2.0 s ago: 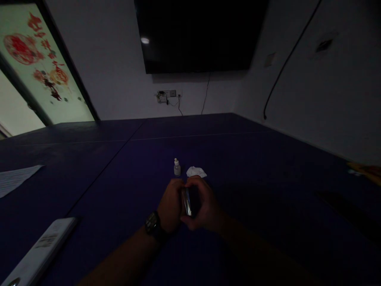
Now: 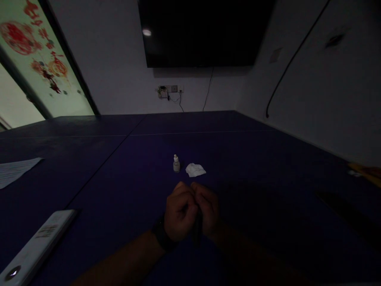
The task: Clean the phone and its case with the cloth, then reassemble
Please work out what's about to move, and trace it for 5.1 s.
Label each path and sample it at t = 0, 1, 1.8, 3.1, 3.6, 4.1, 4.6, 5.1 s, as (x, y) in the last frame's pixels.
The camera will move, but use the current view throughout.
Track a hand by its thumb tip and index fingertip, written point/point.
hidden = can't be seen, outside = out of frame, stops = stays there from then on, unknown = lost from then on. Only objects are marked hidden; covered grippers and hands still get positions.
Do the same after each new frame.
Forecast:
blue smartphone: (199, 224) (202, 215) (209, 206) hidden (205, 196) (202, 200) (204, 205) (204, 206)
patterned phone case with white interior: (195, 225) (195, 215) hidden (175, 207) (172, 206) stops
left hand: (198, 206)/(194, 215) (196, 183)/(194, 204) unknown
right hand: (196, 193)/(199, 210) (202, 182)/(203, 199) (209, 179)/(207, 196) unknown

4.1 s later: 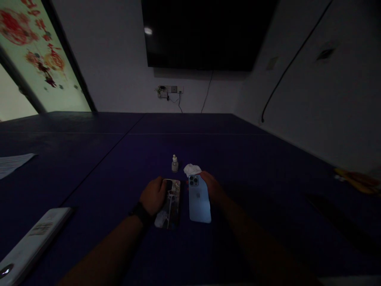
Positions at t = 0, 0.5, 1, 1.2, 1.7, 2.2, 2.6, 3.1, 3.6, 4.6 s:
left hand: (167, 181)/(166, 189) (165, 186)/(166, 187) (164, 183)/(162, 184) (157, 176)/(156, 178) (152, 177)/(147, 170) stops
right hand: (198, 173)/(195, 179) (196, 181)/(196, 187) (199, 180)/(197, 182) (206, 174)/(204, 173) (209, 176)/(210, 167) (209, 176)/(209, 168) (204, 167)/(201, 161) (188, 169)/(187, 164) (193, 177)/(183, 168) (193, 172)/(190, 173)

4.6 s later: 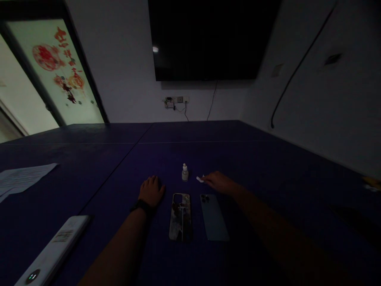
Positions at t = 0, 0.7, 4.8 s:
white cleaning cloth: (201, 179) (210, 172) hidden
left hand: (164, 185)/(158, 179) (170, 176)/(169, 172) (186, 166)/(186, 168)
right hand: (204, 182)/(201, 183) (213, 168)/(212, 169) unknown

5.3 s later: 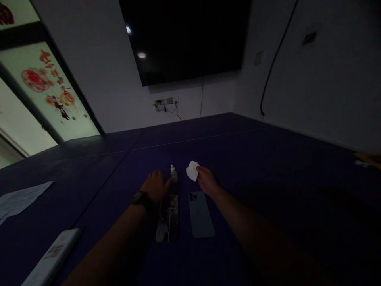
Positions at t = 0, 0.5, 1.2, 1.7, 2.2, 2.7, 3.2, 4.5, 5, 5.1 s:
patterned phone case with white interior: (168, 218) (171, 203) (173, 192) (175, 194) (178, 197) (179, 203) (181, 210) (180, 207) stops
white cleaning cloth: hidden (192, 171) (193, 165) (169, 186) (173, 180) (175, 186) (173, 192) (178, 195) (178, 187) (174, 186)
left hand: (173, 178)/(165, 175) (177, 205)/(176, 190) (163, 178)/(177, 176) unknown

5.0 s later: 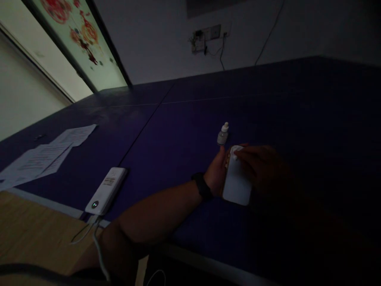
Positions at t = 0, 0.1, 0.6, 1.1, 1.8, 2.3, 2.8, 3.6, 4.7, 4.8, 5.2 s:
white cleaning cloth: (236, 152) (230, 150) (231, 155) (237, 153) (236, 156) (227, 162) (231, 154) (231, 158) (224, 163) (229, 170) (228, 162)
left hand: (221, 145)/(247, 145) (220, 146)/(245, 145) (220, 146)/(246, 147) (220, 145)/(245, 146) (217, 146)/(245, 150) (216, 145)/(243, 147) (216, 146)/(245, 148) (218, 146)/(244, 148) (215, 145)/(240, 145) (214, 145)/(239, 144) (213, 145)/(235, 142)
right hand: (238, 160)/(229, 155) (235, 161)/(225, 157) (238, 162)/(225, 156) (237, 159)/(227, 155) (237, 160)/(229, 158) (236, 163)/(225, 160) (237, 163)/(225, 158) (236, 161)/(226, 159) (235, 167)/(222, 164) (232, 168)/(222, 168) (233, 163)/(221, 161)

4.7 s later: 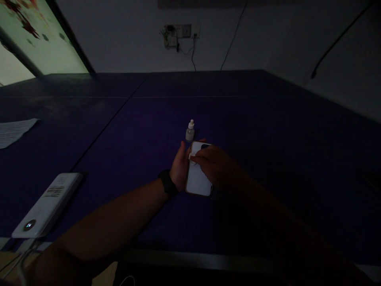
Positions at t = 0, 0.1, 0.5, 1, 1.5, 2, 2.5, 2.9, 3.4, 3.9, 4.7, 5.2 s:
white cleaning cloth: (191, 158) (196, 165) (195, 157) (195, 164) (194, 155) (198, 167) (198, 160) (203, 155) (203, 156) (200, 160) (203, 165) (198, 178)
right hand: (200, 161)/(190, 159) (198, 162)/(190, 163) (198, 158)/(189, 157) (196, 162)/(187, 163) (200, 157)/(190, 156) (197, 165)/(189, 166) (200, 160)/(191, 160) (206, 160)/(200, 162) (205, 159)/(199, 155) (203, 161)/(195, 162) (203, 165)/(198, 165) (196, 177)/(192, 177)

